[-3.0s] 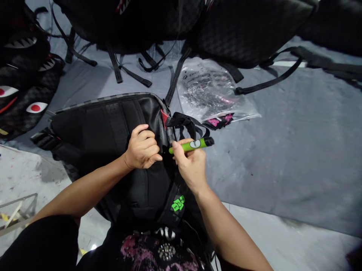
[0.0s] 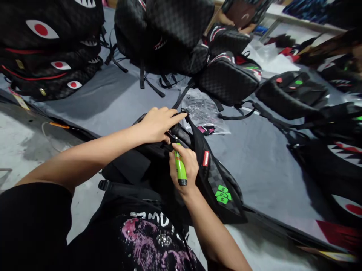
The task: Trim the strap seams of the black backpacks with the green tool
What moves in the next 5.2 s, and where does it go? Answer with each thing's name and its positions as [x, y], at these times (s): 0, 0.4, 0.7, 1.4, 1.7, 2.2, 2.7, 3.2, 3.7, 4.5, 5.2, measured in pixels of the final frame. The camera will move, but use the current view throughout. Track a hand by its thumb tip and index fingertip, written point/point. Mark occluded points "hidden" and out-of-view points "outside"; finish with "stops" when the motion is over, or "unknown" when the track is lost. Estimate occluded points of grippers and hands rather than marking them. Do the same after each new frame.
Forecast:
green pen-shaped trimming tool: [180, 166] [182, 173] [179, 174] [177, 153] [179, 155] [176, 154] [174, 152] [176, 153] [175, 153] [173, 153] [172, 152]
black checkered shark backpack: [178, 172] [179, 170] [178, 171] [176, 171] [173, 170] [171, 168] [171, 167] [171, 167] [170, 166] [168, 166] [167, 165]
left hand: [169, 138]/[186, 115] [165, 145]/[186, 118] [157, 149]/[184, 124] [163, 143]/[181, 120] [162, 140]/[182, 120] [163, 138]/[180, 121] [165, 138]/[180, 121] [164, 139]/[180, 121] [164, 138]/[180, 121] [163, 135]/[179, 121] [163, 134]/[179, 120]
right hand: [171, 156]/[167, 147] [173, 163]/[174, 154] [171, 166]/[173, 157] [167, 155]/[166, 148] [172, 155]/[167, 149] [168, 152]/[165, 146] [166, 151]/[163, 146] [169, 151]/[166, 147] [167, 149]/[166, 147] stops

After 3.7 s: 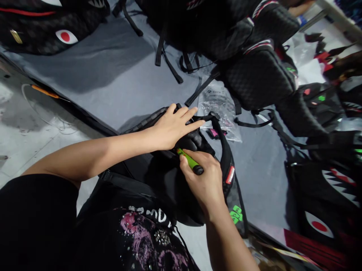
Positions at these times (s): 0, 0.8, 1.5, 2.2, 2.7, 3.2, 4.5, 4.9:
green pen-shaped trimming tool: [190, 161] [187, 160] [187, 160] [189, 161] [188, 160] [189, 161] [174, 164] [178, 166]
black checkered shark backpack: [178, 172] [175, 171] [175, 170] [175, 172] [174, 170] [173, 172] [181, 181] [183, 183]
left hand: [177, 137]/[202, 121] [176, 134]/[201, 120] [177, 132]/[201, 120] [176, 134]/[201, 120] [177, 133]/[200, 120] [167, 141]/[200, 119] [150, 139]/[184, 108] [148, 135]/[185, 108]
right hand: [181, 155]/[178, 150] [179, 154]/[177, 151] [180, 155]/[178, 151] [181, 155]/[179, 151] [181, 155]/[179, 151] [182, 155]/[179, 152] [168, 162]/[166, 153] [170, 164]/[168, 153]

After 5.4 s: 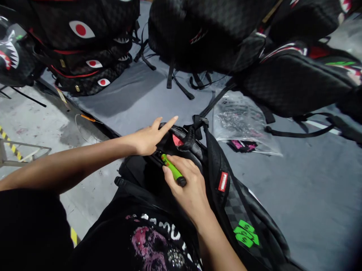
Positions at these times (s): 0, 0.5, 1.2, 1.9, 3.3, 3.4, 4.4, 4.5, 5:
green pen-shaped trimming tool: [173, 170] [168, 160] [176, 164] [169, 159] [175, 159] [178, 161] [170, 153] [174, 157] [168, 154]
black checkered shark backpack: [189, 188] [189, 187] [190, 186] [188, 185] [189, 185] [190, 185] [189, 180] stops
right hand: [166, 167]/[164, 159] [162, 160]/[160, 154] [168, 161]/[165, 154] [164, 160]/[159, 149] [170, 160]/[166, 150] [171, 161]/[167, 152] [165, 156]/[160, 147] [168, 157]/[164, 148] [164, 156]/[159, 147]

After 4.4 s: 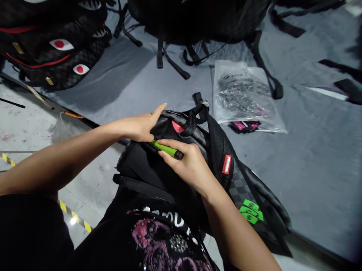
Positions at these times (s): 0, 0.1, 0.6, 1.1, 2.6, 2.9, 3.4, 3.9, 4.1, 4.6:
green pen-shaped trimming tool: [168, 149] [173, 152] [166, 150] [168, 152] [165, 149] [171, 151] [181, 158] hidden hidden hidden
left hand: [154, 138]/[164, 103] [154, 138]/[164, 103] [153, 137]/[165, 104] [153, 137]/[165, 103] [152, 136]/[164, 103] [152, 136]/[164, 103] [153, 135]/[163, 103] [152, 135]/[162, 104] [151, 135]/[161, 105] [161, 131]/[164, 100]
right hand: [162, 153]/[156, 143] [166, 153]/[160, 143] [162, 153]/[155, 142] [164, 154]/[158, 143] [161, 152]/[155, 141] [167, 153]/[160, 142] [177, 157]/[171, 151] [250, 129]/[255, 125] [235, 132]/[242, 126] [274, 132]/[267, 130]

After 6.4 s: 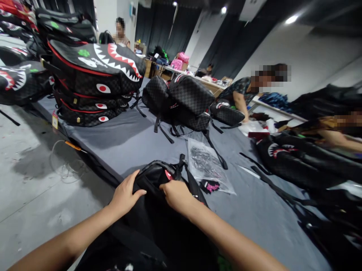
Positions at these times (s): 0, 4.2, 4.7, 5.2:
green pen-shaped trimming tool: hidden outside [202, 236] [248, 263]
black checkered shark backpack: [167, 218] hidden [198, 74] [198, 74]
black checkered shark backpack: [95, 70] hidden hidden [149, 186]
right hand: [167, 191]/[162, 193] outside/[212, 259] [200, 236]/[195, 221] [236, 246]/[226, 230]

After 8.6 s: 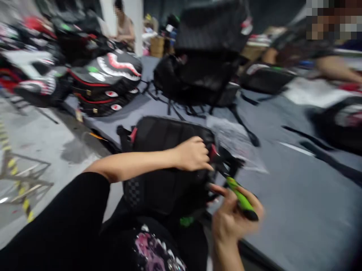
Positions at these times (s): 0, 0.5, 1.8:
green pen-shaped trimming tool: hidden [230, 201] [226, 185]
black checkered shark backpack: [170, 166] [167, 168] [172, 158]
left hand: [214, 173]/[201, 165] [210, 180]/[198, 174] [205, 178]/[197, 172]

